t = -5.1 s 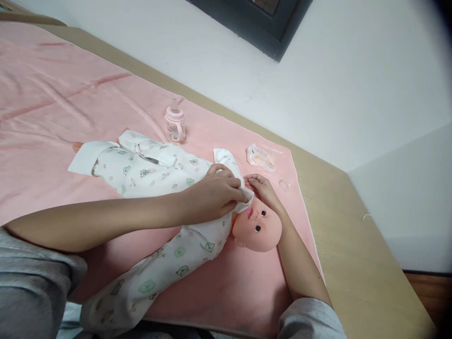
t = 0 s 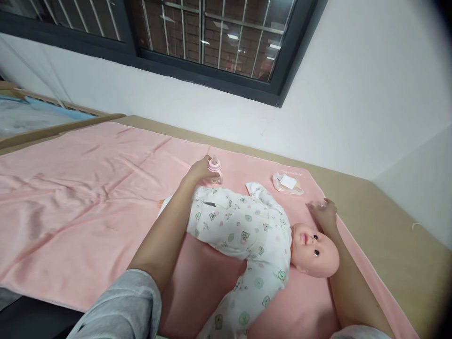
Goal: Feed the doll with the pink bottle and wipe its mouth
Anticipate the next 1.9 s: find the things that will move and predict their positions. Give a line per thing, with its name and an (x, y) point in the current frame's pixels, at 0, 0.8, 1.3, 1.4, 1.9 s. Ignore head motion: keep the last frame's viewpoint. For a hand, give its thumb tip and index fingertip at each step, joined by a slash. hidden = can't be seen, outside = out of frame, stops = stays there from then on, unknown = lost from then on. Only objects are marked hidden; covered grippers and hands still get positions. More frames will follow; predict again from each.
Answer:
pink baby bottle: (214, 170) (216, 163) (250, 164) (260, 168) (288, 192)
clear plastic bottle cap: (316, 204) (321, 204) (347, 181) (344, 183) (326, 193)
left hand: (218, 176)/(214, 163) (220, 168)/(216, 156) (252, 173)/(256, 154) (259, 179)/(265, 160) (292, 206)/(296, 171)
right hand: (308, 204)/(324, 199) (315, 201)/(330, 200) (333, 182)/(348, 171) (325, 189)/(343, 170) (294, 209)/(318, 170)

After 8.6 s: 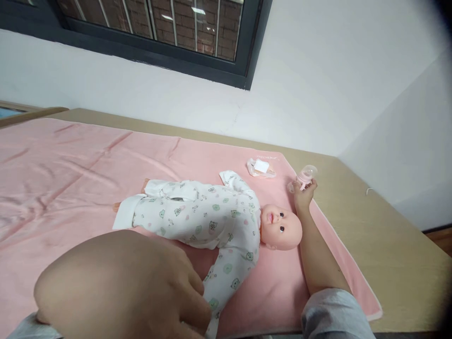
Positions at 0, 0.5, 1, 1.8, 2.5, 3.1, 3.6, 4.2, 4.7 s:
pink baby bottle: (300, 182) (304, 168) (272, 169) (246, 182) (207, 150) (188, 159) (185, 163) stops
clear plastic bottle cap: (309, 172) (315, 159) (289, 148) (261, 172) (297, 158) (292, 187) stops
left hand: outside (229, 266)/(246, 215) (250, 195)/(248, 155) (251, 198)/(243, 147) (208, 163)/(210, 133) (187, 166)/(187, 150) (185, 169)/(183, 154) (186, 171)/(184, 154) (185, 153)/(173, 129)
right hand: (294, 181)/(311, 178) (297, 170)/(317, 163) (265, 179)/(290, 144) (249, 198)/(275, 150) (297, 160)/(306, 149) (288, 185)/(296, 181) unknown

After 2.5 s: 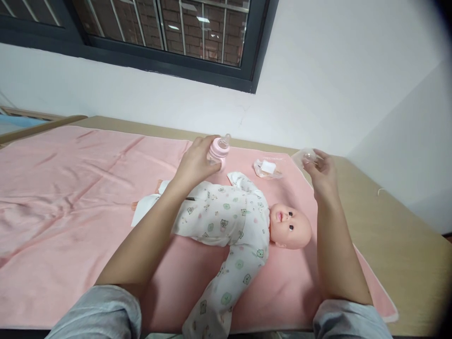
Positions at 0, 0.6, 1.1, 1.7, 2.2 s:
pink baby bottle: (218, 152) (198, 160) (196, 165) stops
clear plastic bottle cap: (305, 158) (299, 188) stops
left hand: (219, 164)/(221, 136) (198, 167)/(197, 152) (195, 170)/(194, 155) (197, 171)/(194, 156) (196, 154)/(185, 133)
right hand: (305, 159)/(314, 149) (295, 185)/(304, 181) unknown

